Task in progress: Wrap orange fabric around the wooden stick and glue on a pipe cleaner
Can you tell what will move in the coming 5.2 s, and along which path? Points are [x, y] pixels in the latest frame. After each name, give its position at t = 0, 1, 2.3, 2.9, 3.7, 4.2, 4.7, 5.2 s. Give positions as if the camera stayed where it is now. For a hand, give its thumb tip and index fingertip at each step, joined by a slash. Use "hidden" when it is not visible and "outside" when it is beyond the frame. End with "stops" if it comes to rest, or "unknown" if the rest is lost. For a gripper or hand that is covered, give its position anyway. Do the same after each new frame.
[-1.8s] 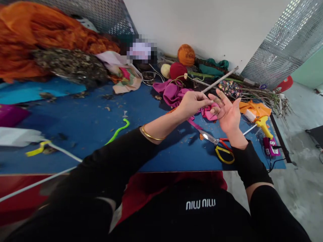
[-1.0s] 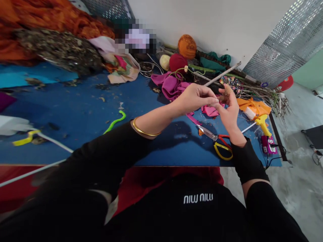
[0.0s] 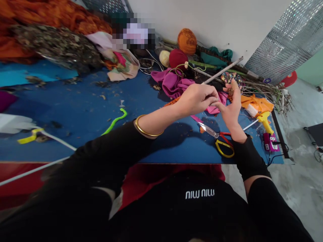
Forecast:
left hand: [214, 100]/[215, 104] [231, 114]/[219, 110] [232, 109]/[223, 108] [232, 112]/[220, 111] [232, 102]/[222, 103] [232, 108]/[223, 108] [228, 108]/[218, 110] [230, 99]/[217, 105]

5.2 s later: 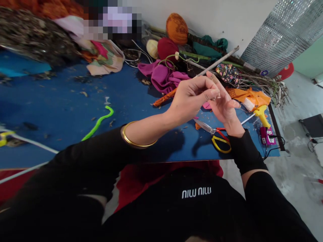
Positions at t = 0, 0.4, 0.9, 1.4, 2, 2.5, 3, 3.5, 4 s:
left hand: [225, 91]/[212, 99] [229, 100]/[219, 102] [223, 103]/[218, 105] [215, 82]/[204, 96] [229, 108]/[223, 108] [231, 115]/[219, 110] [225, 87]/[215, 101] [224, 101]/[218, 103] [221, 97]/[214, 101]
right hand: [236, 100]/[208, 74] [229, 103]/[200, 81] unknown

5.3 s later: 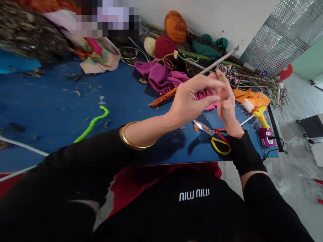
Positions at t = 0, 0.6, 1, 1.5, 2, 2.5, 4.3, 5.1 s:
left hand: [221, 99]/[221, 94] [221, 101]/[216, 105] [220, 102]/[214, 107] [222, 87]/[209, 99] [222, 99]/[214, 106] [219, 87]/[208, 98] [229, 118]/[221, 117] unknown
right hand: [223, 108]/[215, 71] [218, 105]/[219, 70] [212, 100]/[223, 67] [220, 108]/[224, 69] [214, 97]/[226, 65] [216, 96]/[239, 66] unknown

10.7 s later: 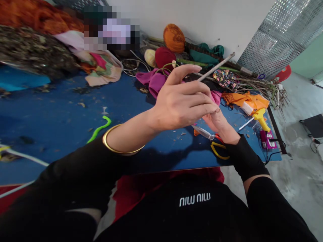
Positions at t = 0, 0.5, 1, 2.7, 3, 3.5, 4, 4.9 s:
left hand: [216, 108]/[212, 109] [214, 98]/[200, 101] [213, 101]/[208, 104] [203, 101]/[201, 105] [200, 86]/[191, 96] [222, 100]/[213, 106] [223, 102]/[209, 107] [219, 96]/[204, 99]

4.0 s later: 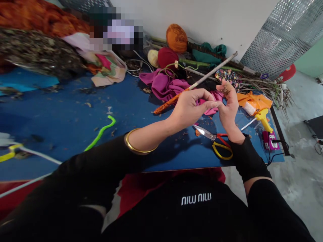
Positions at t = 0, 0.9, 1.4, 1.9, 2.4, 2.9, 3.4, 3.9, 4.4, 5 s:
left hand: [225, 103]/[211, 107] [221, 96]/[206, 99] [218, 91]/[208, 102] [212, 104]/[208, 112] [205, 76]/[201, 95] [216, 100]/[201, 101] [217, 101]/[201, 99] [209, 103]/[192, 98] [213, 106]/[193, 97] [216, 107]/[196, 74]
right hand: [213, 98]/[221, 79] [224, 96]/[224, 78] [213, 104]/[220, 81] [205, 104]/[218, 81] [239, 86]/[218, 81] [229, 89]/[223, 90] [218, 94]/[216, 92] [207, 107]/[206, 102] [205, 104]/[209, 106] [208, 104]/[211, 107]

